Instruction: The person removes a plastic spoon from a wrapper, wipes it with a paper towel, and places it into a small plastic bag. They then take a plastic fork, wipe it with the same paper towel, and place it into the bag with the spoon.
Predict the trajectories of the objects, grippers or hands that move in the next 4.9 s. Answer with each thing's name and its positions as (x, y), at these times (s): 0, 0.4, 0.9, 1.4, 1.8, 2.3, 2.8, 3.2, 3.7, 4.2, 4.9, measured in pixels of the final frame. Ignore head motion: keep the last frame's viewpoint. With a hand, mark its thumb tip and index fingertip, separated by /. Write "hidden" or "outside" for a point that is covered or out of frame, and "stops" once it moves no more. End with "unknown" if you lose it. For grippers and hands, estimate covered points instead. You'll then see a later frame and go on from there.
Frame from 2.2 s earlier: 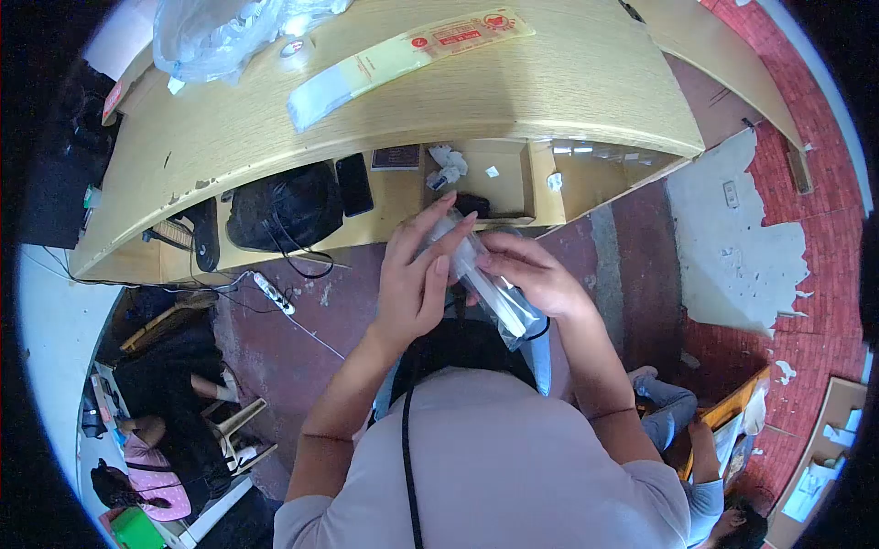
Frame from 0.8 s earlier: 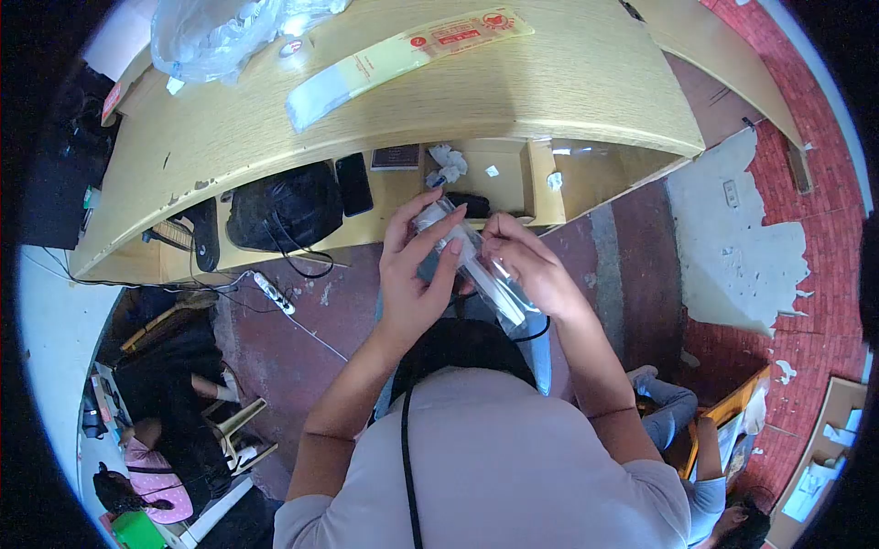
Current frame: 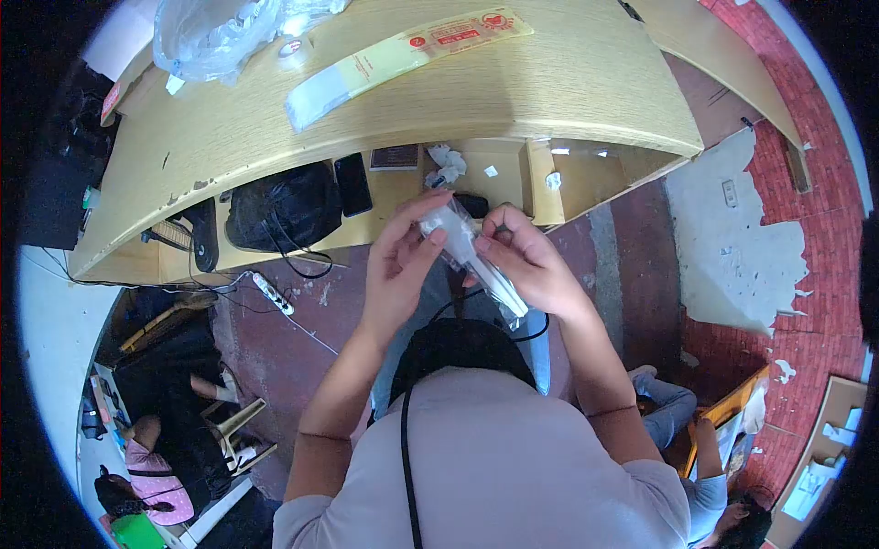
small clear plastic bag with white cutlery and napkin: (475, 262) (480, 265) (477, 262) (477, 259) (479, 258) (482, 259) (478, 255) (478, 253) (478, 252) (478, 250) (463, 241)
left hand: (441, 234)/(445, 202) (451, 253)/(462, 232) (451, 254)/(459, 228) (449, 252)/(467, 238) (450, 254)/(465, 239) (447, 263)/(457, 241) (446, 264)/(451, 240) (444, 260)/(445, 239) (445, 262)/(444, 244) (445, 263)/(446, 240) (430, 258)/(428, 238)
right hand: (480, 243)/(485, 239) (483, 249)/(487, 237) (478, 261)/(490, 232) (479, 259)/(490, 229) (480, 262)/(486, 228) (501, 260)/(498, 228) (500, 259)/(496, 223) (498, 257)/(495, 223) (497, 257)/(493, 223) (496, 255)/(491, 226) (539, 150)/(540, 162)

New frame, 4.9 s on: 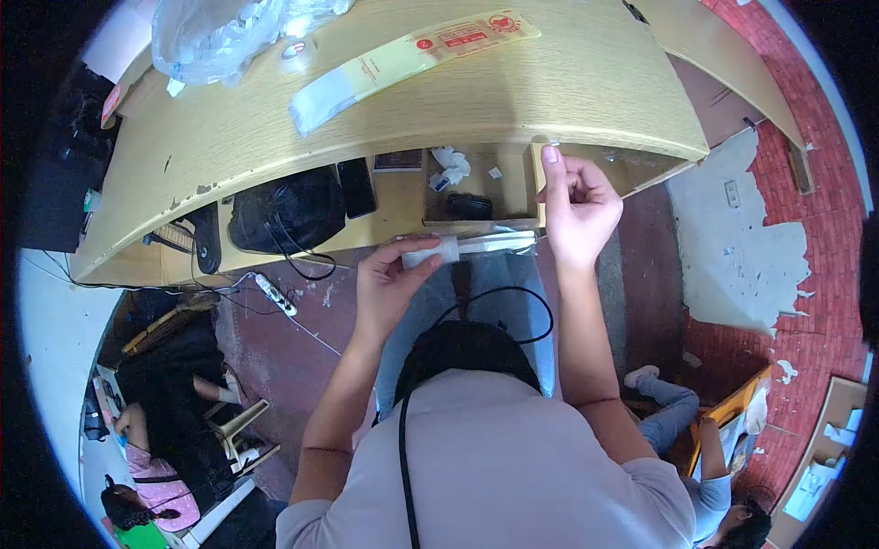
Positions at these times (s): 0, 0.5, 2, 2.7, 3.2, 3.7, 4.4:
small clear plastic bag with white cutlery and napkin: (470, 246) (469, 244) (495, 215) (496, 215) (498, 216) (495, 219) (501, 235)
left hand: (437, 262)/(435, 242) (441, 261)/(437, 241) (467, 247)/(461, 225) (469, 250)/(463, 227) (468, 250)/(464, 230) (465, 251)/(461, 229) (471, 257)/(467, 235)
right hand: (547, 155)/(548, 167) (560, 156)/(553, 166) (501, 234)/(495, 245) (499, 230)/(495, 247) (496, 229)/(494, 246) (490, 232)/(488, 253) (495, 239)/(497, 266)

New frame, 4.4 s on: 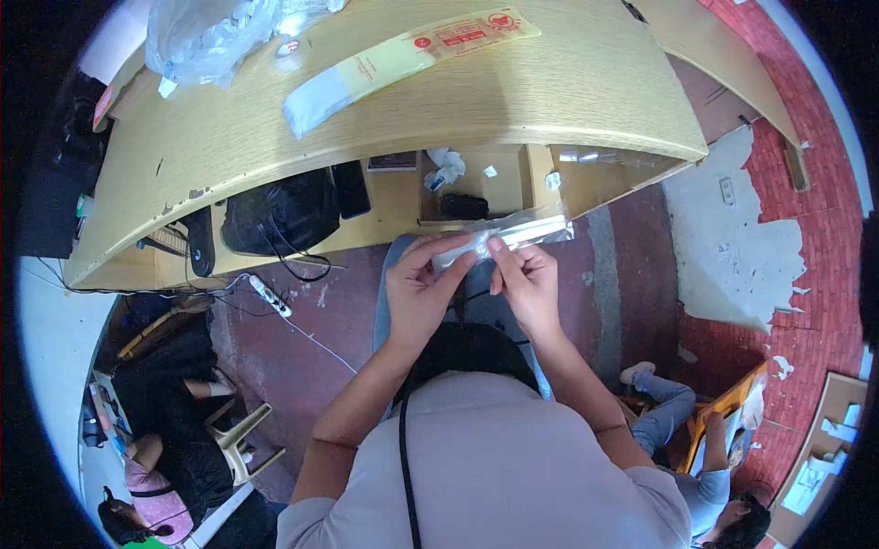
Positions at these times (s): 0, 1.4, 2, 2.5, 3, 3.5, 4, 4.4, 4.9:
small clear plastic bag with white cutlery and napkin: (500, 237) (502, 241) (497, 235) (499, 237) (498, 243) (500, 248) (488, 249) (467, 257) (453, 254)
left hand: (470, 260)/(465, 238) (472, 265)/(470, 241) (464, 254)/(459, 232) (467, 256)/(462, 233) (469, 262)/(464, 238) (471, 269)/(470, 246) (447, 252)/(415, 201) (426, 230)/(454, 219) (434, 232)/(443, 209)
right hand: (494, 241)/(496, 269) (506, 234)/(503, 226) (515, 236)/(496, 243) (493, 256)/(487, 251) (500, 241)/(493, 242) (502, 237)/(501, 233) (538, 247)/(535, 238) (502, 298)/(507, 288) (488, 295)/(486, 285)

